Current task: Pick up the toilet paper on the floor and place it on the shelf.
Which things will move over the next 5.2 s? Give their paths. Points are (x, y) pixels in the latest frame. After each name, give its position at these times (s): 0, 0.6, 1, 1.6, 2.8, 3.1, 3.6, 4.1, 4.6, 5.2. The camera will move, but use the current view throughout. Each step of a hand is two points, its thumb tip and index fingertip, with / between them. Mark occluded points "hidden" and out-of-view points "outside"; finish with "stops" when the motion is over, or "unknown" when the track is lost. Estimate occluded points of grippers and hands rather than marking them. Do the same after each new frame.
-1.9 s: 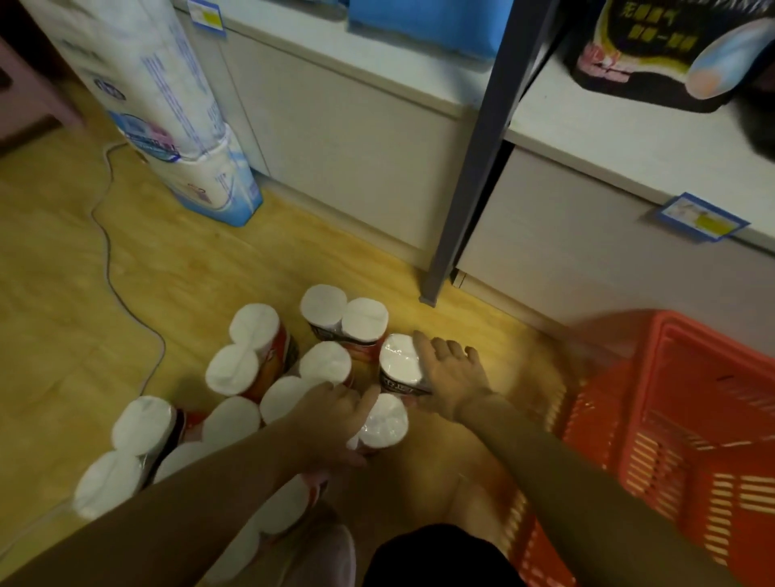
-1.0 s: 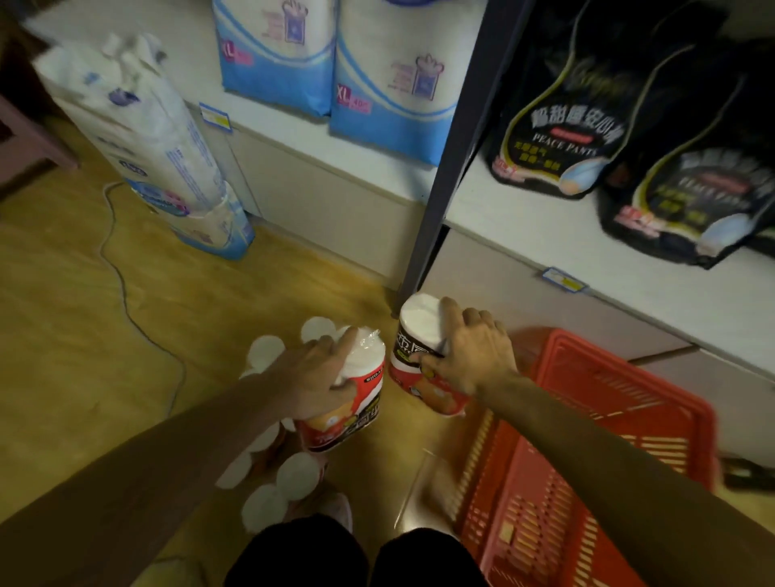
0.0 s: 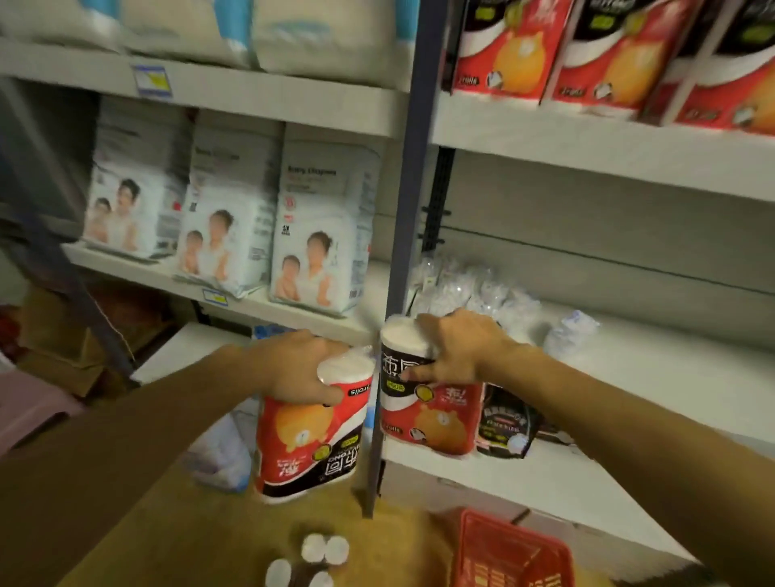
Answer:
red and black toilet paper two-pack: (431, 390) (630, 230) outside (667, 4) (673, 6) stops
red and black toilet paper two-pack: (315, 426) (423, 270) (483, 219) (460, 200) outside outside outside (513, 14) (522, 29) (523, 25)
left hand: (346, 397)/(358, 359) (488, 216)/(495, 170) (578, 140)/(564, 119) (530, 119)/(523, 96) outside outside (526, 9)/(525, 37) (504, 23)/(508, 41) (498, 40)/(501, 54) (458, 59)/(460, 81)
right hand: (401, 371)/(421, 333) (596, 180)/(614, 121) outside outside outside outside outside outside (538, 3)/outside outside

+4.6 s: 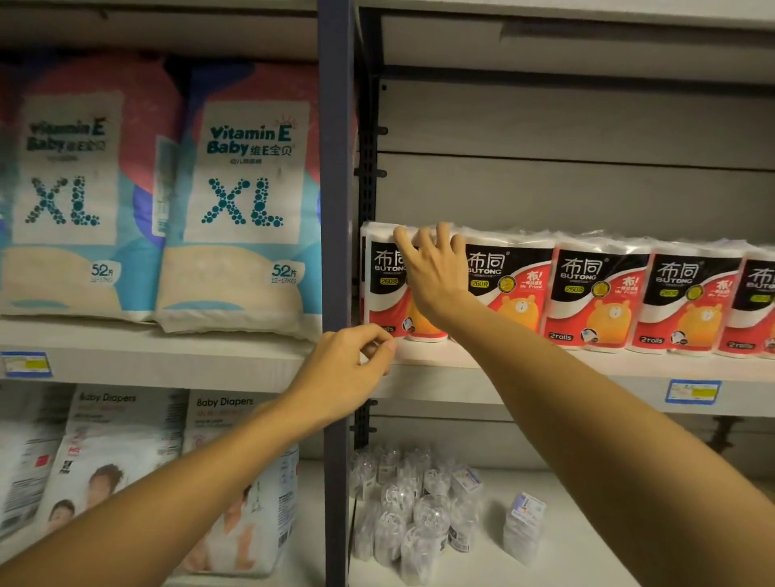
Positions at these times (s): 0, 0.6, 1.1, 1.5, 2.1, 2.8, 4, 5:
left hand: (394, 341)/(400, 348) (364, 368)/(368, 380) (334, 486)/(334, 500) outside outside outside outside outside
right hand: (417, 277)/(403, 229) (413, 290)/(413, 273) (370, 421)/(377, 404) outside outside outside outside outside

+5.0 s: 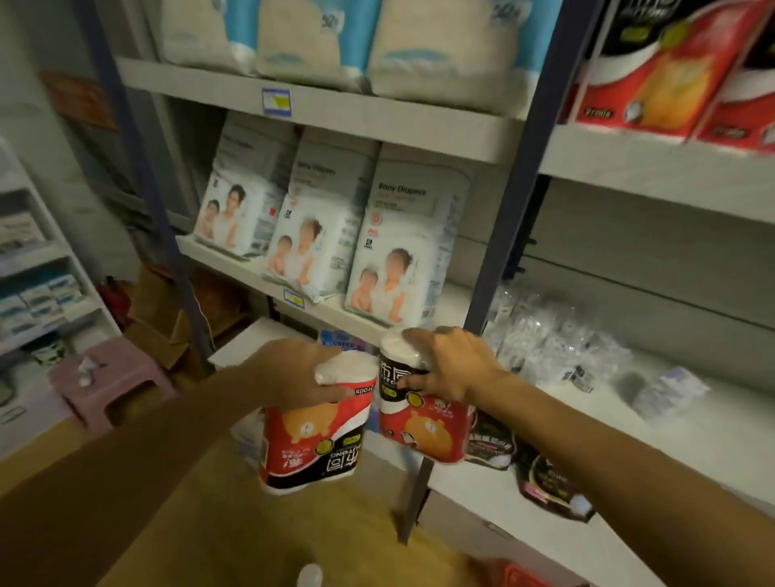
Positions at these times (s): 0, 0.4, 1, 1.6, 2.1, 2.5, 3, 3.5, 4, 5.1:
red and black toilet paper two-pack: (425, 398) (520, 282) outside outside (668, 42) outside stops
red and black toilet paper two-pack: (317, 424) (371, 288) (574, 196) (530, 206) (509, 203) (519, 180) outside outside outside outside
left hand: (353, 388)/(345, 344) (427, 246)/(410, 208) (655, 126)/(641, 118) (585, 158)/(597, 139) (549, 156)/(556, 138) (557, 129)/(552, 100) outside outside outside (769, 93)/outside
right hand: (396, 379)/(406, 331) (485, 241)/(495, 181) outside outside outside (671, 1)/outside outside outside outside outside

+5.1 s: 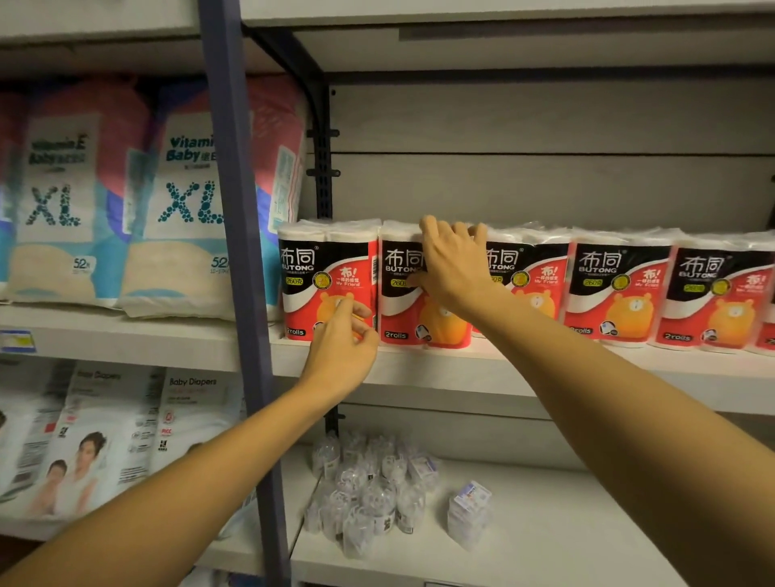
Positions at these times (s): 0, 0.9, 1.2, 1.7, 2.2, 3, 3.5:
red and black toilet paper two-pack: (426, 286) (408, 291) stops
left hand: (368, 325)/(370, 313) (210, 398)/(212, 386) (149, 445)/(149, 439) outside outside outside outside
right hand: (405, 275)/(425, 235) (279, 365)/(294, 363) (215, 412)/(234, 407) outside outside outside outside

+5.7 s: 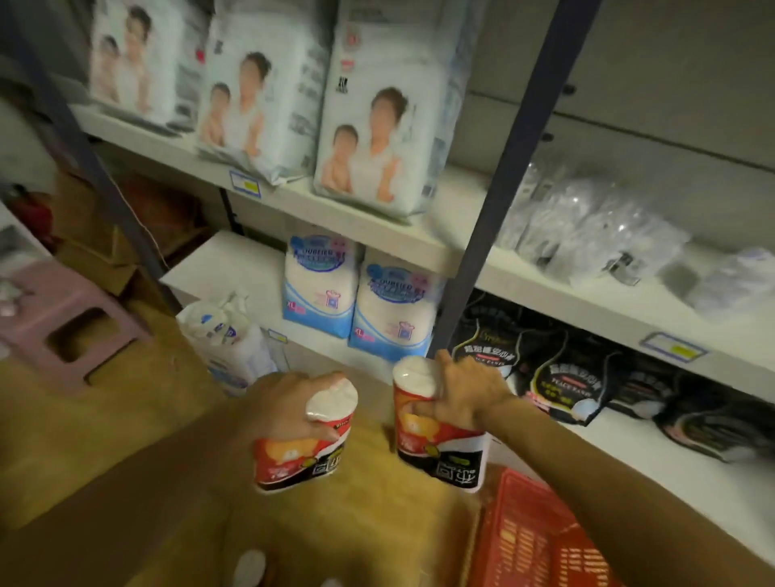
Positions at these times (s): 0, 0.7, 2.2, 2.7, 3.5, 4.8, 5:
red and black toilet paper two-pack: (440, 426) (770, 188) hidden hidden hidden hidden hidden
red and black toilet paper two-pack: (305, 436) (423, 176) outside outside outside hidden hidden
left hand: (339, 423)/(346, 363) (539, 130)/(541, 80) unknown
right hand: (405, 405)/(437, 358) (710, 76)/(707, 24) unknown

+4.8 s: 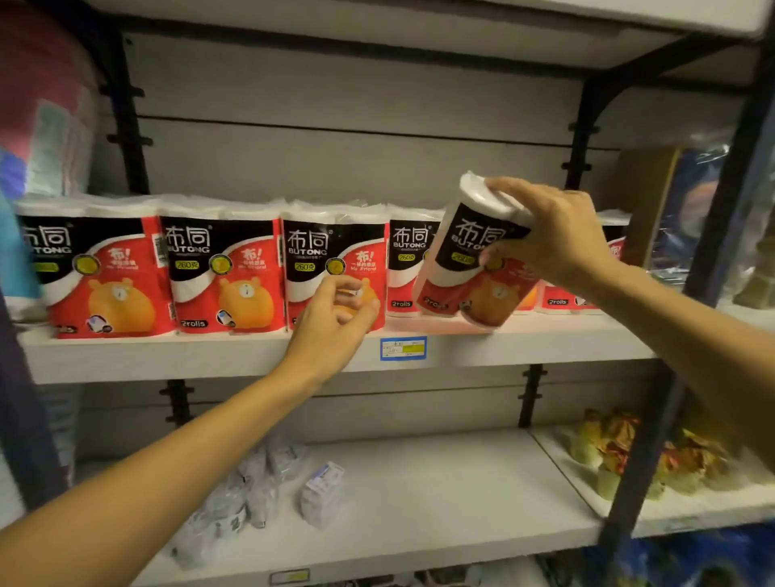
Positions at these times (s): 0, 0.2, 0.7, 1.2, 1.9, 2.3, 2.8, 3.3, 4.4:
red and black toilet paper two-pack: (481, 257) (467, 265) (431, 270) (428, 269) (435, 267) (435, 267) (435, 267) hidden hidden
left hand: (380, 299)/(365, 285) (395, 313)/(385, 298) (386, 302)/(380, 289) (418, 287)/(417, 277) (369, 326)/(369, 319) (162, 376)/(164, 369) outside outside outside
right hand: (484, 249)/(491, 180) (468, 259)/(466, 196) (418, 254)/(413, 206) (421, 280)/(423, 206) (426, 284)/(432, 287) (254, 327)/(272, 315) outside/(23, 389) outside outside

